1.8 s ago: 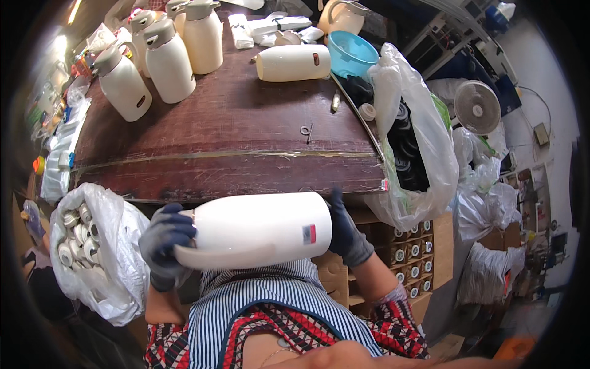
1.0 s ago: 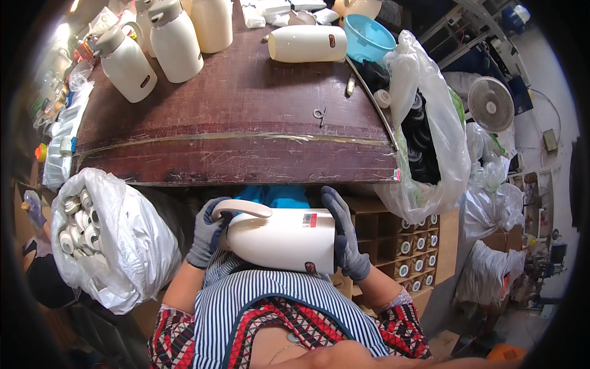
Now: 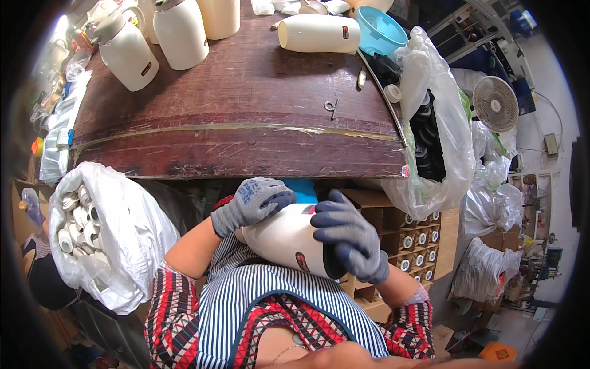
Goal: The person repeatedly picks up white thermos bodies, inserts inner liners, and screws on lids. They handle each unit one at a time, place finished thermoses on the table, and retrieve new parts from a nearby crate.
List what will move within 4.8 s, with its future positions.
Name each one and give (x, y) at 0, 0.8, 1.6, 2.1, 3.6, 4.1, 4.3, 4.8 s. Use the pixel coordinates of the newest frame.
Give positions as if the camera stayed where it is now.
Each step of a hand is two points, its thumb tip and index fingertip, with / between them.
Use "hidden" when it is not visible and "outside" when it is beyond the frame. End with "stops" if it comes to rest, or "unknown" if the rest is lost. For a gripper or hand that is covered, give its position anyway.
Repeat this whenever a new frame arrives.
white thermos jug: (290, 238) (281, 240) (241, 202) (260, 221) (289, 240) (302, 224) (311, 228) (139, 119)
small metal key tool: (331, 107) (331, 107) hidden hidden (352, 137) (352, 129) stops
left hand: (288, 210)/(294, 197) (310, 222)/(331, 204) (206, 173)/(224, 171) (248, 201)/(276, 160) (303, 228)/(312, 213) (249, 225)/(244, 190) (263, 222)/(256, 206) (108, 107)/(105, 82)
right hand: (337, 252)/(319, 232) (315, 237)/(298, 193) (327, 173)/(328, 141) (326, 202)/(303, 200) (347, 139)/(353, 136) (356, 209)/(345, 183) (364, 218)/(353, 205) (291, 101)/(296, 85)

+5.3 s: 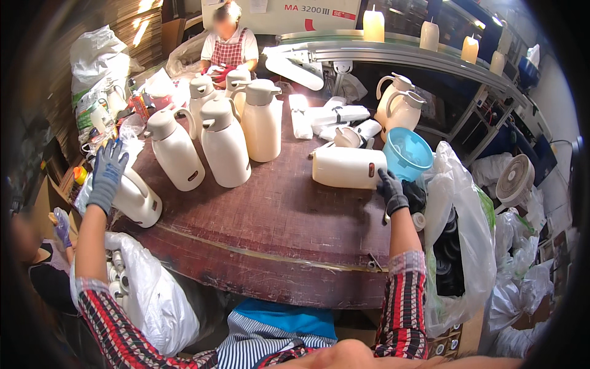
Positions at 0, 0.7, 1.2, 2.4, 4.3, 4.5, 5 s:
white thermos jug: (136, 196) (124, 189) stops
cream thermos body shell: (348, 168) (253, 183) (263, 208) (274, 221) (362, 151) stops
thermos top with handle: (348, 137) (347, 140) (313, 147) (283, 181) (375, 114) stops
white thermos jug: (225, 146) (225, 146) (225, 146) (225, 146) (222, 149) (261, 215) (267, 314)
left hand: (122, 169)/(128, 153) (241, 219)/(228, 202) (268, 234)/(246, 170) (259, 222)/(263, 159) (227, 122)/(209, 94) (220, 190)/(209, 140) (206, 286)/(215, 270)
right hand: (379, 169)/(382, 168) (340, 163)/(364, 145) (335, 142)/(332, 128) (293, 155)/(290, 155) (359, 185)/(376, 164) (386, 317)/(397, 305) outside

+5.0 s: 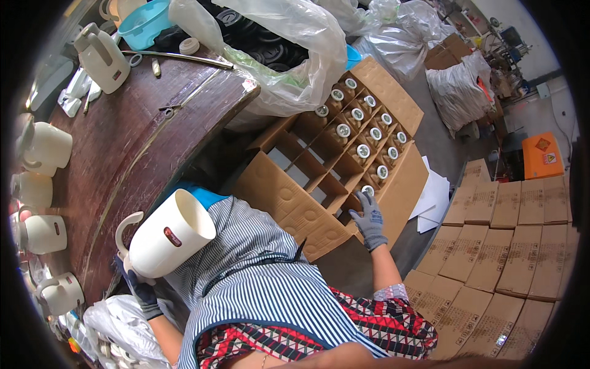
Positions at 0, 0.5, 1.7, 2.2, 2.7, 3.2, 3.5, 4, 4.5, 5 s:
white thermos jug: (169, 237) (160, 223) (160, 223) (184, 229) (197, 233) (198, 226) (194, 221) (194, 221) (197, 225) (207, 229)
silver glass inner liner: (367, 193) (365, 193) (192, 150) (262, 159) (226, 179) hidden hidden hidden hidden hidden
left hand: (129, 272)/(126, 255) (110, 262)/(92, 256) (170, 191)/(161, 161) (141, 243)/(134, 235) (151, 255)/(146, 243) (151, 247)/(143, 239) (144, 238)/(141, 230) (146, 231)/(144, 221) (150, 231)/(146, 221) (147, 240)/(143, 230)
right hand: (352, 211)/(361, 192) (360, 200)/(366, 183) (227, 183)/(234, 141) (289, 157)/(279, 149) (234, 174)/(224, 162) (218, 194)/(202, 179) (210, 196)/(199, 183) unknown

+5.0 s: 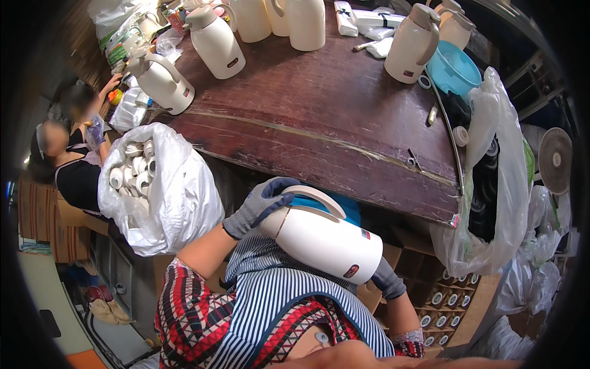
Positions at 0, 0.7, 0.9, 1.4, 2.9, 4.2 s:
white thermos jug: (323, 241) (300, 245) (304, 250) (269, 226) (294, 215) (291, 214)
silver glass inner liner: hidden (316, 255) (311, 259) (272, 222) (296, 215) hidden
black round thermos base cap: hidden hidden hidden hidden (408, 178) (339, 222)
left hand: (294, 197)/(297, 182) (278, 200)/(293, 198) (281, 207)/(289, 202) (277, 199)/(288, 200) (278, 193)/(281, 197) (251, 179)/(253, 176)
right hand: (356, 265)/(355, 247) (339, 272)/(323, 224) (328, 281)/(313, 233) (272, 253)/(277, 200) (407, 179)/(427, 160) (321, 287)/(331, 216)

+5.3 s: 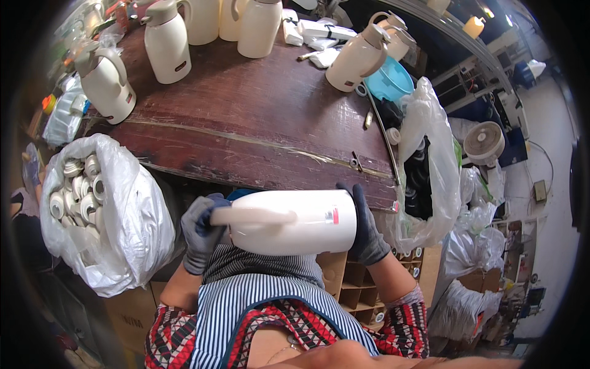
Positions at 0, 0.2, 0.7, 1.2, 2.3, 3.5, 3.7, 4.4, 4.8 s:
white thermos jug: (290, 222) (292, 231) (305, 218) (285, 224) (278, 196) (293, 181) (291, 197) (292, 195) (305, 189)
black round thermos base cap: (352, 220) (356, 229) (358, 193) (300, 204) (297, 183) (307, 175) (308, 186) (310, 186) (314, 183)
left hand: (224, 211)/(223, 203) (233, 204)/(234, 202) (250, 214)/(254, 211) (256, 207)/(261, 198) (297, 178)/(307, 175) (307, 158)/(322, 163) (308, 173)/(320, 175) (304, 182)/(318, 175) (323, 180)/(335, 190)
right hand: (344, 214)/(339, 183) (361, 230)/(361, 197) (374, 226)/(358, 185) (301, 249)/(311, 209) (317, 239)/(283, 213) (315, 251)/(274, 223) (310, 249)/(271, 225) (312, 249)/(272, 231) (276, 225)/(247, 189)

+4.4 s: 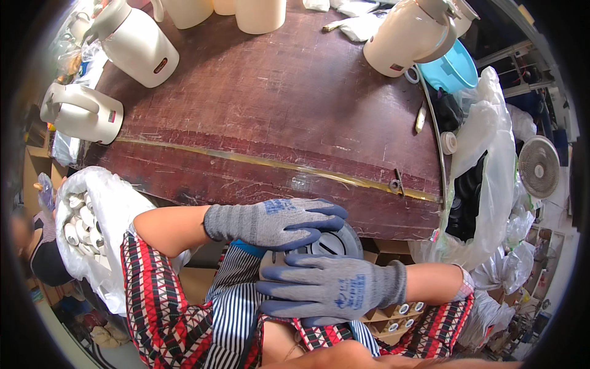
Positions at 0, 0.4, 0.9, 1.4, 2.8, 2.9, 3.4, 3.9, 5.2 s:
white thermos jug: (297, 258) (314, 256) (297, 271) (295, 263) (298, 267) (305, 260) (301, 270) (301, 268) (306, 273)
black round thermos base cap: (324, 246) (328, 248) (324, 251) (327, 253) (325, 250) (325, 250) (321, 256) (330, 259) (344, 269)
left hand: (316, 242)/(340, 222) (344, 232)/(360, 239) (290, 238)/(324, 204) (326, 238)/(347, 237) (336, 197)/(359, 195) (313, 202)/(333, 212) (285, 215)/(313, 221) (297, 225)/(315, 232) (309, 239)/(321, 239)
right hand: (308, 327)/(266, 305) (264, 315)/(230, 273) (359, 292)/(346, 247) (328, 320)/(308, 281) (293, 270)/(277, 245) (369, 172)/(380, 156) (379, 187)/(389, 172) (367, 257)/(368, 248) (361, 266)/(364, 252)

